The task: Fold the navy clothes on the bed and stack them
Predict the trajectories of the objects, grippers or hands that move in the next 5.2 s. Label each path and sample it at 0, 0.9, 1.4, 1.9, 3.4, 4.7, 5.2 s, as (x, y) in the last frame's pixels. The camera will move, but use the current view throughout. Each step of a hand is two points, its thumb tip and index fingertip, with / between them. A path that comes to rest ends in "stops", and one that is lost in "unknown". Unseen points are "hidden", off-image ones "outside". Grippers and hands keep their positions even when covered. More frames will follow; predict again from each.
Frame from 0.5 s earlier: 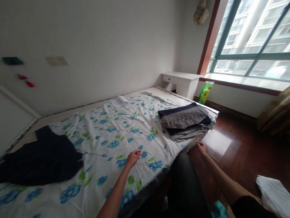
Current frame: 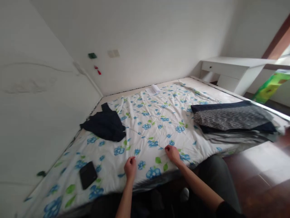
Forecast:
navy cable-knit sweater: (105, 124) hidden hidden (146, 157) (150, 162) (151, 161) (138, 119)
right hand: (168, 149)/(166, 149) (165, 151)/(163, 151) (164, 151)/(163, 151) (169, 146)/(168, 145) (165, 144)/(162, 139) (168, 146)/(173, 147) (181, 68)/(184, 72)

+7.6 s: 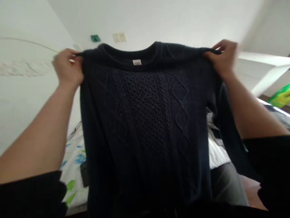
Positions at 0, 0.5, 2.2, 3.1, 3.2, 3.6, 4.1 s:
navy cable-knit sweater: (147, 130) (155, 148) (154, 147) (157, 147) (157, 147) (157, 147) (158, 150)
right hand: (212, 51)/(220, 53) (192, 142)/(190, 142) (195, 161)/(194, 160) (236, 116)/(234, 118) unknown

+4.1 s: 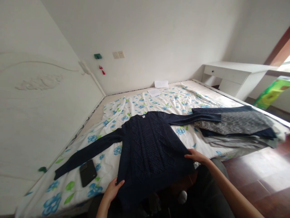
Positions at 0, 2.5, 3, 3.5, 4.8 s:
left hand: (126, 178)/(124, 180) (128, 170)/(126, 169) (134, 165)/(132, 159) (133, 168)/(132, 161) (138, 161)/(135, 157)

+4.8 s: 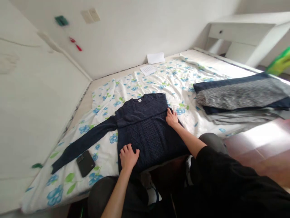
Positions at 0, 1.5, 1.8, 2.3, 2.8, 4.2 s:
left hand: (134, 147)/(130, 143) (124, 129)/(126, 128) (127, 126)/(125, 123) (128, 128)/(125, 124) (129, 128)/(125, 124) (122, 148)/(122, 148)
right hand: (168, 116)/(166, 109) (170, 102)/(173, 104) (168, 102)/(171, 104) (166, 97)/(169, 98) (168, 95)/(170, 95) (177, 124)/(182, 127)

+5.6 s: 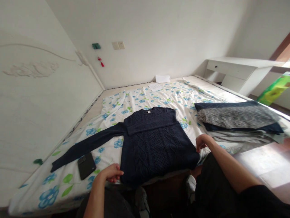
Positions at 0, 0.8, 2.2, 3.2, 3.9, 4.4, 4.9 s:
left hand: (126, 173)/(119, 170) (149, 171)/(149, 170) (139, 134)/(136, 129) (141, 137)/(136, 129) (137, 133)/(135, 127) unknown
right hand: (198, 152)/(198, 147) (167, 166)/(167, 165) (178, 120)/(180, 121) (174, 113)/(176, 114) (174, 112)/(176, 113) (166, 112)/(168, 111) (163, 125)/(162, 122)

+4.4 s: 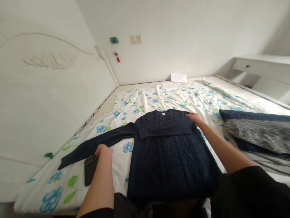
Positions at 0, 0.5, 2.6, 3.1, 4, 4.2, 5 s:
right hand: (186, 116)/(187, 115) (183, 132)/(180, 128) (191, 123)/(194, 124) (195, 123)/(196, 126) (195, 124)/(196, 126) (195, 123)/(196, 125) (196, 128)/(196, 126)

